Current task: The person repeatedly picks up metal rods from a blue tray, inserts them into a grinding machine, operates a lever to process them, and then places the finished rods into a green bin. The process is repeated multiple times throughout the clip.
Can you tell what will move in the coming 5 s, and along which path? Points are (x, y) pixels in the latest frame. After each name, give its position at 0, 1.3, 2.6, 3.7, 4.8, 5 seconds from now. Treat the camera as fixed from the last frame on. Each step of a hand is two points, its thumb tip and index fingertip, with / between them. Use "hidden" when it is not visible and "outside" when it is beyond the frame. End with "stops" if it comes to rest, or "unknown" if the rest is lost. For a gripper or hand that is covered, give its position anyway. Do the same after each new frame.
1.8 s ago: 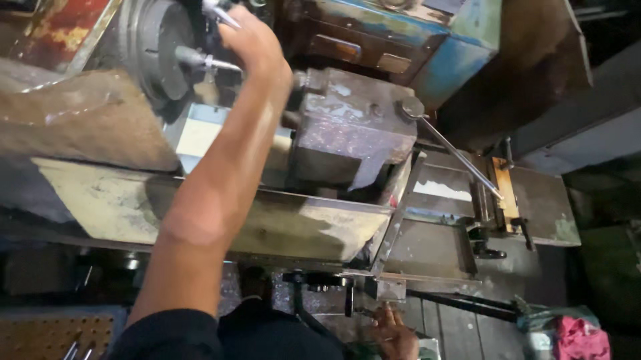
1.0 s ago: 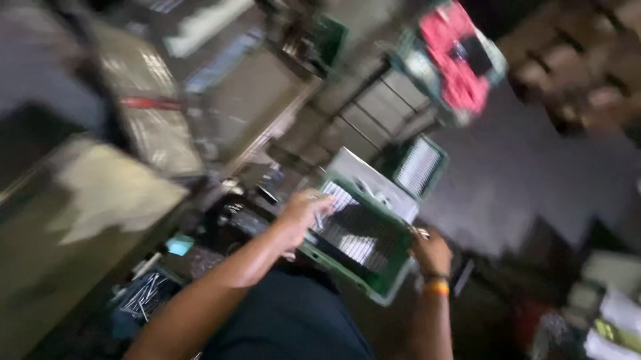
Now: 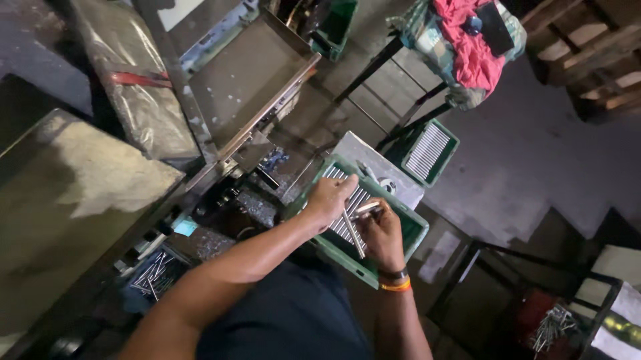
round metal clamp collar: (340, 183) (352, 199) (196, 219) outside outside outside
flat metal snap gauge: (368, 209) (408, 213) hidden hidden hidden hidden
left hand: (355, 175)/(348, 199) (371, 193)/(357, 207) (176, 203)/(192, 217) outside outside outside
right hand: (359, 214)/(358, 208) (404, 214)/(403, 212) (332, 200)/(357, 180) outside outside outside

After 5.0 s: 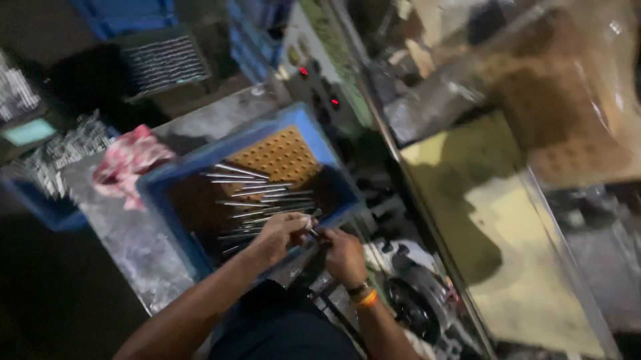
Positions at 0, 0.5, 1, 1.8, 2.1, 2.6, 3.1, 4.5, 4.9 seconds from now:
steel rod: hidden hidden hidden hidden hidden (577, 109) (548, 122) (548, 119) (582, 159)
steel rod: (316, 235) hidden hidden hidden hidden (634, 167) (584, 151) (612, 123) (600, 122)
round metal clamp collar: (306, 222) (419, 269) (465, 261) (557, 247) outside (640, 159) (578, 120) (604, 99) (592, 101)
round metal clamp collar: hidden hidden hidden hidden hidden (569, 98) (538, 97) (527, 95) (504, 91)
small hex key: hidden (419, 270) (459, 320) (427, 333) (427, 356) outside hidden hidden hidden
left hand: (307, 218)/(315, 222) (392, 241)/(394, 254) (457, 326)/(438, 312) (473, 232)/(450, 215) (593, 206)/(552, 213) (602, 98)/(592, 116) (549, 111)/(541, 113) (537, 97)/(543, 97) (521, 106)/(514, 110)
right hand: (330, 245)/(318, 231) (433, 276)/(416, 276) (463, 316)/(454, 324) (443, 354)/(438, 350) (441, 352)/(437, 348) outside/(566, 359) outside outside outside

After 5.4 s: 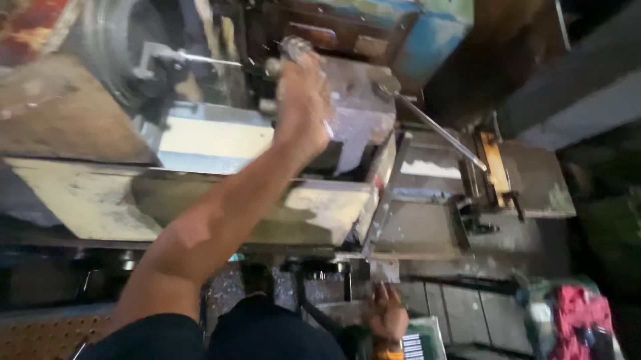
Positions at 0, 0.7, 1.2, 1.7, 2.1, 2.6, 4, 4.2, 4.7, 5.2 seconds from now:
steel rod: (320, 112) (394, 297) outside outside outside outside hidden hidden outside (413, 357)
round metal clamp collar: (294, 49) (432, 358) (451, 359) hidden hidden hidden outside outside (435, 330) (294, 267)
left hand: (302, 62)/(314, 66) outside outside outside outside outside outside outside (441, 308)/(436, 324) (295, 248)/(294, 262)
right hand: (370, 299)/(380, 280) outside outside outside outside outside outside outside outside (399, 355)/(425, 351)

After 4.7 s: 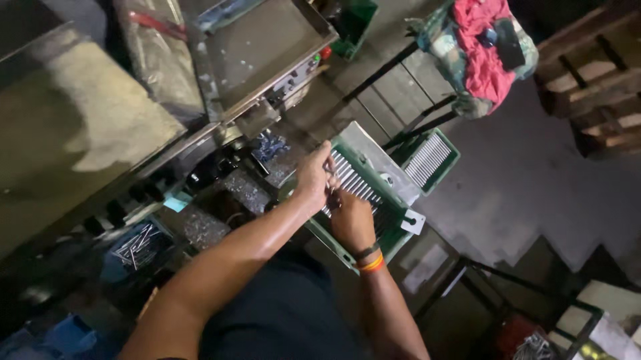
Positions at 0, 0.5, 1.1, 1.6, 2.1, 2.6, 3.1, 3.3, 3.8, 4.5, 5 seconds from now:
round metal clamp collar: (327, 166) (148, 198) outside outside outside (47, 337) (94, 292) (60, 281) outside hidden hidden
small hex key: hidden hidden hidden hidden hidden (50, 314) (131, 247) (167, 230) (246, 170) (206, 82) hidden
left hand: (323, 143)/(326, 160) (135, 178)/(145, 193) outside outside outside (53, 309)/(79, 299) (104, 280)/(111, 289) (131, 278)/(130, 283) (11, 255)/(6, 258) outside outside
right hand: (337, 201)/(340, 197) (322, 204)/(343, 186) (196, 209)/(196, 200) outside outside (68, 309)/(78, 315) (131, 240)/(144, 253) (164, 224)/(178, 233) (251, 180)/(255, 179) (205, 102)/(205, 94) outside

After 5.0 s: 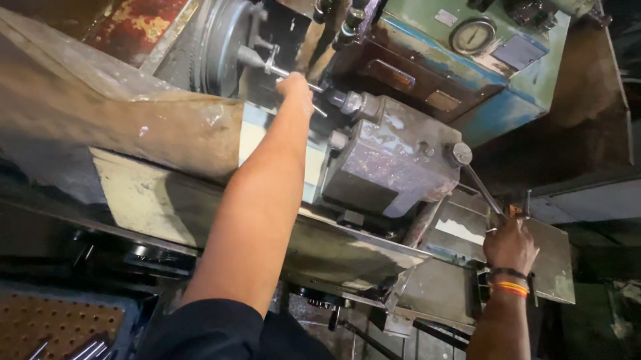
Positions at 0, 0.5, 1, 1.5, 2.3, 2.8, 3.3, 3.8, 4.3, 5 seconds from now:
steel rod: (296, 80) (293, 90) (293, 81) (286, 83) (367, 146) outside outside outside outside outside
steel rod: (311, 104) (306, 90) (300, 75) (290, 73) (284, 74) hidden hidden hidden hidden hidden
round metal clamp collar: (269, 66) (261, 77) (262, 74) (249, 81) (369, 79) outside hidden hidden hidden outside
round metal clamp collar: hidden (272, 69) (275, 63) (263, 61) (258, 66) hidden hidden hidden hidden hidden
long steel lever: (488, 196) (483, 197) (485, 195) (481, 193) (478, 183) hidden hidden hidden hidden hidden
left hand: (289, 73)/(296, 75) (279, 64)/(277, 64) (277, 61)/(278, 64) (263, 65)/(271, 66) (374, 91)/(373, 95) outside outside outside outside outside
right hand: (502, 231)/(512, 218) (495, 224)/(506, 221) (492, 228)/(502, 224) (479, 253)/(514, 232) (377, 333)/(379, 314) outside outside outside outside outside

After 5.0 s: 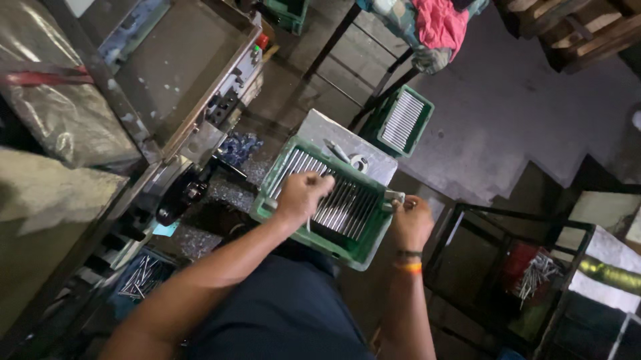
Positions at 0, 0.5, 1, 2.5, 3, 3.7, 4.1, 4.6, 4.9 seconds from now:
steel rod: (309, 217) (308, 205) (308, 193) hidden hidden hidden hidden hidden hidden
round metal clamp collar: (312, 181) (304, 172) (296, 163) outside outside outside outside outside outside
small hex key: hidden hidden hidden hidden hidden outside outside (178, 191) hidden
left hand: (333, 179)/(323, 194) (334, 182)/(316, 193) (289, 135)/(294, 152) outside outside outside outside outside outside
right hand: (392, 201)/(402, 198) (337, 190)/(333, 204) (320, 198)/(318, 195) outside outside outside outside (165, 189)/(188, 179) (212, 175)/(218, 166)

